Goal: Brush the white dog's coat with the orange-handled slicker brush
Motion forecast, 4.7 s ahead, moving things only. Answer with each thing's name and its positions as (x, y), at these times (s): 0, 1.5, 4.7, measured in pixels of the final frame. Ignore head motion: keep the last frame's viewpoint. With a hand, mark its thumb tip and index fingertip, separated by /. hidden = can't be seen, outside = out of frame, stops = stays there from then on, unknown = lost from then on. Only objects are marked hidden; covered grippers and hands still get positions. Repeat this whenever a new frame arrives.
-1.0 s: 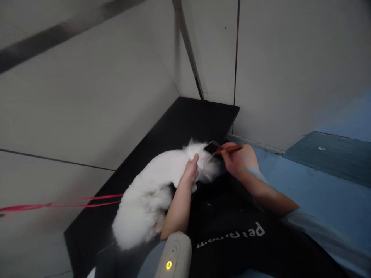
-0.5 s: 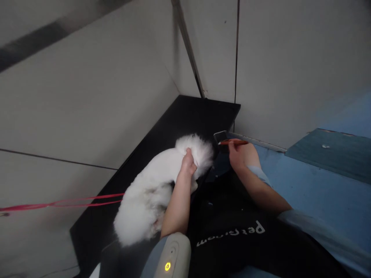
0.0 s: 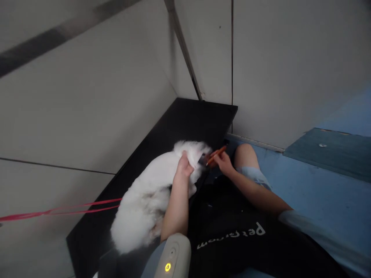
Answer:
orange-handled slicker brush: (212, 158) (229, 139) (213, 157)
fluffy white dog: (154, 187) (152, 189) (147, 190)
left hand: (185, 151)/(197, 149) (187, 155)/(196, 152) (193, 151)/(201, 151)
right hand: (217, 151)/(218, 152) (225, 145)/(225, 144) (224, 146)/(224, 147)

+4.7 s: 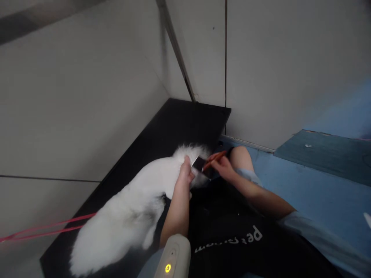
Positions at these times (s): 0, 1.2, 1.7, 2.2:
orange-handled slicker brush: (208, 163) (214, 149) (207, 163) (219, 143)

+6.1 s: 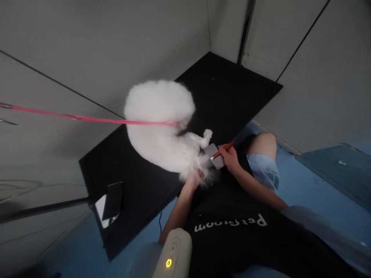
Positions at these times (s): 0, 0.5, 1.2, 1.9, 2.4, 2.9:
orange-handled slicker brush: (218, 154) (218, 158) (193, 131) (187, 158) (198, 116) (175, 143)
fluffy white dog: (155, 136) (157, 134) (180, 115) (190, 116) (193, 107) hidden
left hand: (194, 157)/(201, 167) (197, 161)/(202, 165) (208, 169)/(209, 174) (195, 177)/(196, 180) (193, 174)/(193, 179) unknown
right hand: (221, 149)/(223, 150) (223, 151)/(225, 152) (191, 136)/(192, 133) (188, 144)/(190, 141) (197, 123)/(199, 123) (176, 139)/(178, 137)

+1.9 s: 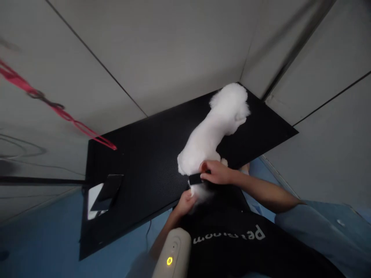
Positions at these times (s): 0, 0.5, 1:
orange-handled slicker brush: (200, 175) (219, 137) (191, 156)
fluffy white dog: (210, 134) (213, 126) hidden
right hand: (205, 161)/(207, 159) (217, 143)/(218, 143) (193, 153)/(196, 151)

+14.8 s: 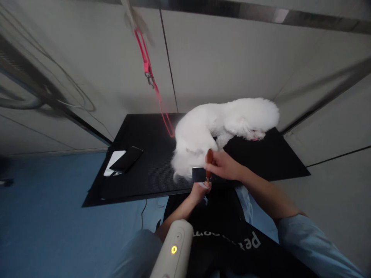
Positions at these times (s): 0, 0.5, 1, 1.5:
right hand: (207, 157)/(211, 157) (205, 162)/(211, 161) (214, 157)/(217, 156) (215, 155)/(216, 155)

